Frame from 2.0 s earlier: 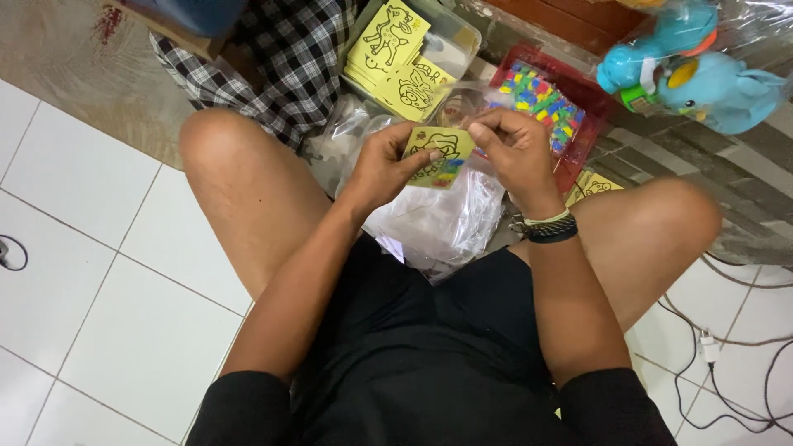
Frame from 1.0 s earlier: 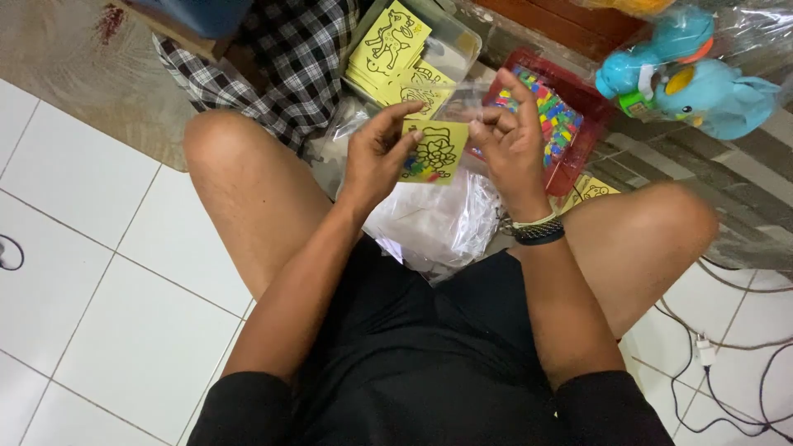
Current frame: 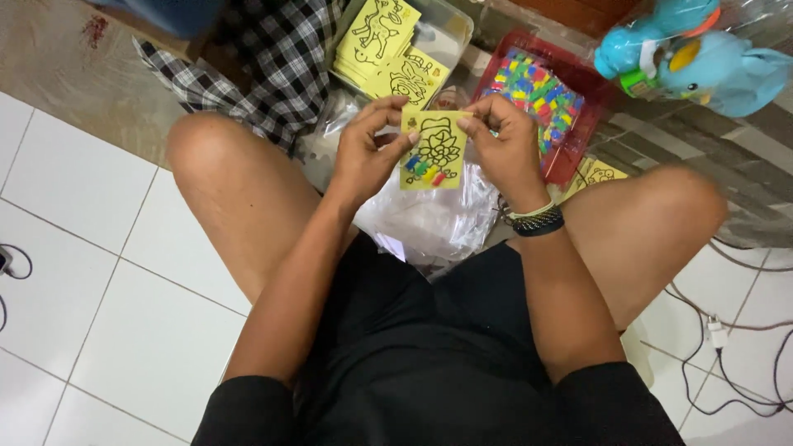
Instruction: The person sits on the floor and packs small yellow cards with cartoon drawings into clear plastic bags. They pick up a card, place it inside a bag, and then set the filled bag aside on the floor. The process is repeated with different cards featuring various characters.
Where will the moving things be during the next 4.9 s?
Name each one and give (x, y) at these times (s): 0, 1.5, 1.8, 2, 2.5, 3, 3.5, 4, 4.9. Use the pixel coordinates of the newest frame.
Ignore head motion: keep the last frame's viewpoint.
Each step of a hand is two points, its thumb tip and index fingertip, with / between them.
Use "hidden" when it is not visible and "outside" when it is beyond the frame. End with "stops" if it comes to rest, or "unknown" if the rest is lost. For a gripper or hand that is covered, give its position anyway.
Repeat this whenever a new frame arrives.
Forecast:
bagged yellow flower card with colored pieces: (434, 150) hidden hidden (634, 366) (581, 286) (582, 279) hidden hidden hidden
left hand: (417, 135)/(408, 133) (396, 119)/(398, 109) (405, 139)/(409, 136) (406, 157)/(408, 151) (411, 172)/(408, 164) (418, 170)/(415, 160) (412, 211)/(414, 173) (395, 151)/(392, 132) (462, 165)/(450, 130)

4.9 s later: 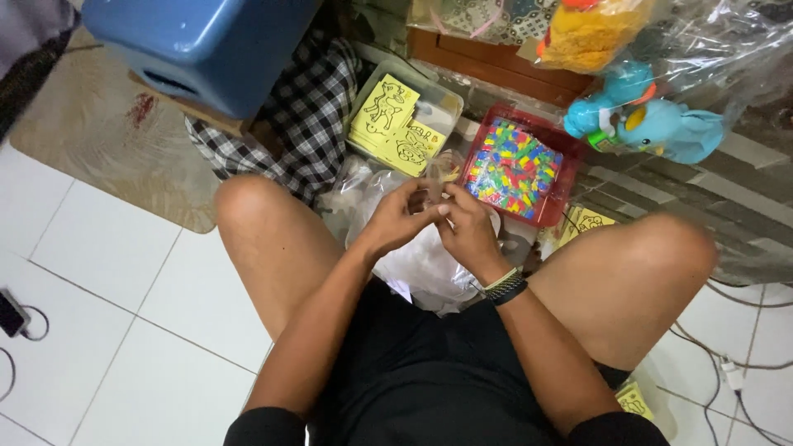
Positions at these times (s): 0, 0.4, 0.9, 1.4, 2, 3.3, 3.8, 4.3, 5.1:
clear plastic bag: (430, 193) (437, 194) (450, 200) (449, 213) (435, 208) (320, 111) (311, 106) (313, 108) (404, 159)
yellow card with fish drawing: (414, 147) (414, 147) (414, 147) (414, 147) (414, 147) (414, 147) (407, 148) (404, 137) (519, 160)
left hand: (445, 212)/(435, 185) (427, 207)/(439, 192) (434, 208)/(438, 202) (434, 207)/(434, 206) (432, 209)/(432, 204) (338, 147)/(336, 140) (331, 148)/(328, 141) (333, 147)/(330, 140) (401, 182)/(402, 174)
right hand: (434, 214)/(430, 207) (439, 212)/(462, 170) (465, 194)/(469, 185) (462, 190)/(464, 183) (443, 208)/(450, 200) (416, 178)/(418, 169) (421, 174)/(418, 165) (419, 142)/(411, 138) (551, 146)/(552, 147)

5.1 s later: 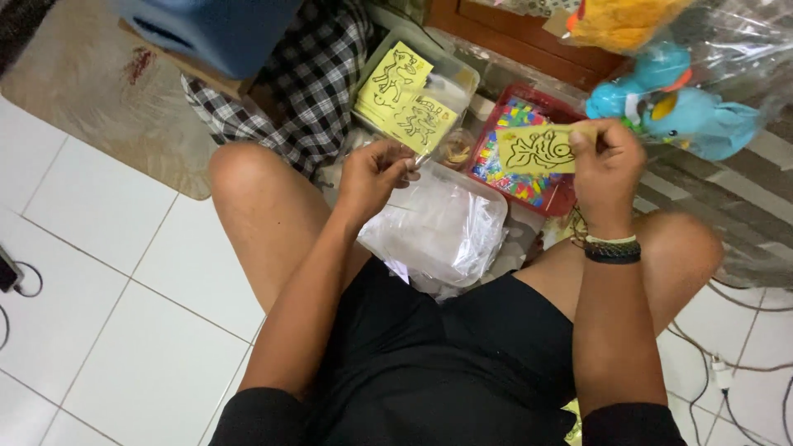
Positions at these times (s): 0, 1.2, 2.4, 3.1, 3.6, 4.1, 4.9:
clear plastic bag: (415, 139) (463, 187) (465, 189) (439, 203) (461, 181) (440, 144) (432, 137)
yellow card with fish drawing: (538, 149) (503, 157) (472, 183) (436, 210) (457, 187) (434, 155) (430, 149)
left hand: (410, 162)/(412, 154) (442, 192)/(453, 180) (447, 194)/(448, 187) (441, 180)/(444, 169) (446, 203)/(444, 194) (428, 169)/(423, 162) (421, 166)/(417, 157)
right hand: (573, 135)/(574, 137) (539, 134)/(534, 140) (497, 155)/(493, 147) (452, 196)/(452, 176) (471, 177)/(477, 160) (521, 165)/(545, 154) (577, 122)/(585, 120)

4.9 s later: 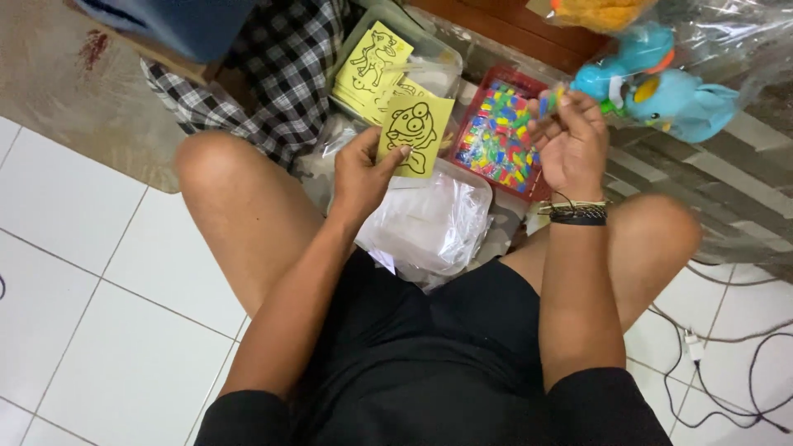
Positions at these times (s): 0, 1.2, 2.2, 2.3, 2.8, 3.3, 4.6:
clear plastic bag: (416, 121) (442, 154) (445, 152) (444, 160) (425, 182) (433, 174) (433, 181)
yellow card with fish drawing: (414, 134) (436, 163) (441, 160) (443, 163) (424, 191) (429, 184) (433, 181)
small strip of multicolored packets: (548, 103) (478, 136) (445, 183) (447, 181) (432, 205) (437, 202) (438, 198)
left hand: (405, 152)/(401, 143) (425, 173)/(421, 164) (430, 173)/(427, 166) (433, 176)/(428, 165) (423, 161)/(420, 166) (425, 165)/(411, 113) (431, 163)/(430, 149)
right hand: (564, 101)/(572, 99) (469, 140)/(476, 130) (479, 139)/(494, 107) (475, 135)/(469, 135) (450, 148)/(448, 152) (461, 138)/(457, 146) (465, 168)/(467, 156)

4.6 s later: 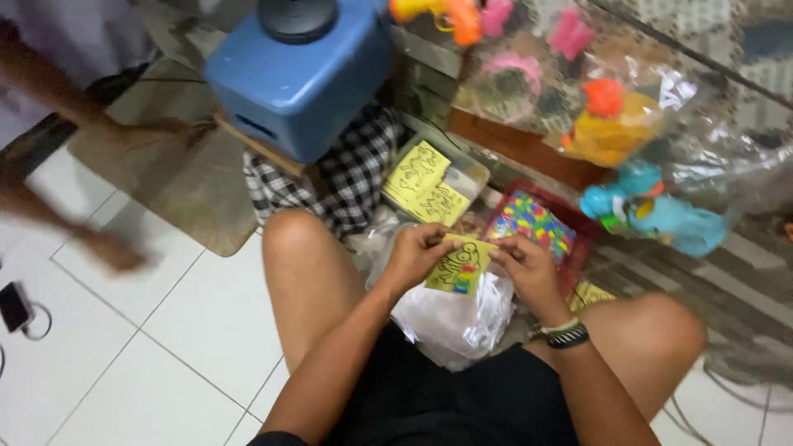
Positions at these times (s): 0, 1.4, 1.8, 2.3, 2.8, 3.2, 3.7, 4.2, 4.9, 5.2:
clear plastic bag: (460, 264) (474, 250) (607, 239) outside outside hidden hidden hidden hidden hidden
yellow card with fish drawing: (460, 264) (474, 250) (607, 239) outside outside hidden hidden hidden hidden hidden
small strip of multicolored packets: (463, 279) (485, 265) (617, 259) outside hidden hidden hidden hidden hidden hidden
left hand: (459, 249)/(459, 237) (457, 241)/(449, 241) (439, 230)/(440, 230) (418, 234)/(419, 233) (410, 246)/(407, 239) (422, 303)/(430, 271) (422, 266)/(429, 254) (429, 250)/(431, 240) (447, 262)/(436, 212) (432, 258)/(435, 243)
right hand: (488, 256)/(490, 245) (497, 246)/(501, 245) (655, 253)/(655, 256) outside outside (727, 387)/(727, 392) (472, 242)/(479, 225) (484, 251)/(485, 242) (477, 257)/(475, 246) (479, 251)/(482, 232)

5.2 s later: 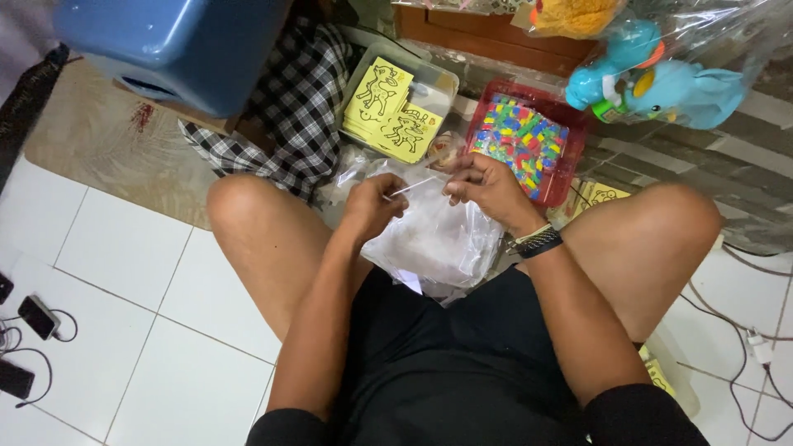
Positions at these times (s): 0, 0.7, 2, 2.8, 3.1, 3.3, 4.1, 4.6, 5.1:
clear plastic bag: (424, 188) (426, 182) (438, 190) (439, 190) (437, 192) (379, 167) (336, 121) (348, 128) (419, 160)
yellow card with deer drawing: (408, 133) (408, 133) (408, 133) (408, 133) (408, 133) (408, 133) (391, 125) (414, 114) (516, 118)
left hand: (401, 205)/(403, 188) (422, 185)/(423, 175) (425, 194)/(425, 183) (434, 195)/(433, 186) (420, 196)/(421, 185) (363, 153)/(362, 144) (332, 147)/(327, 139) (346, 152)/(343, 144) (403, 181)/(400, 174)
right hand: (448, 189)/(449, 166) (437, 183)/(447, 156) (447, 179)/(453, 170) (446, 185)/(445, 174) (448, 175)/(444, 167) (444, 156)/(437, 148) (412, 148)/(409, 144) (441, 126)/(443, 107) (558, 107)/(569, 105)

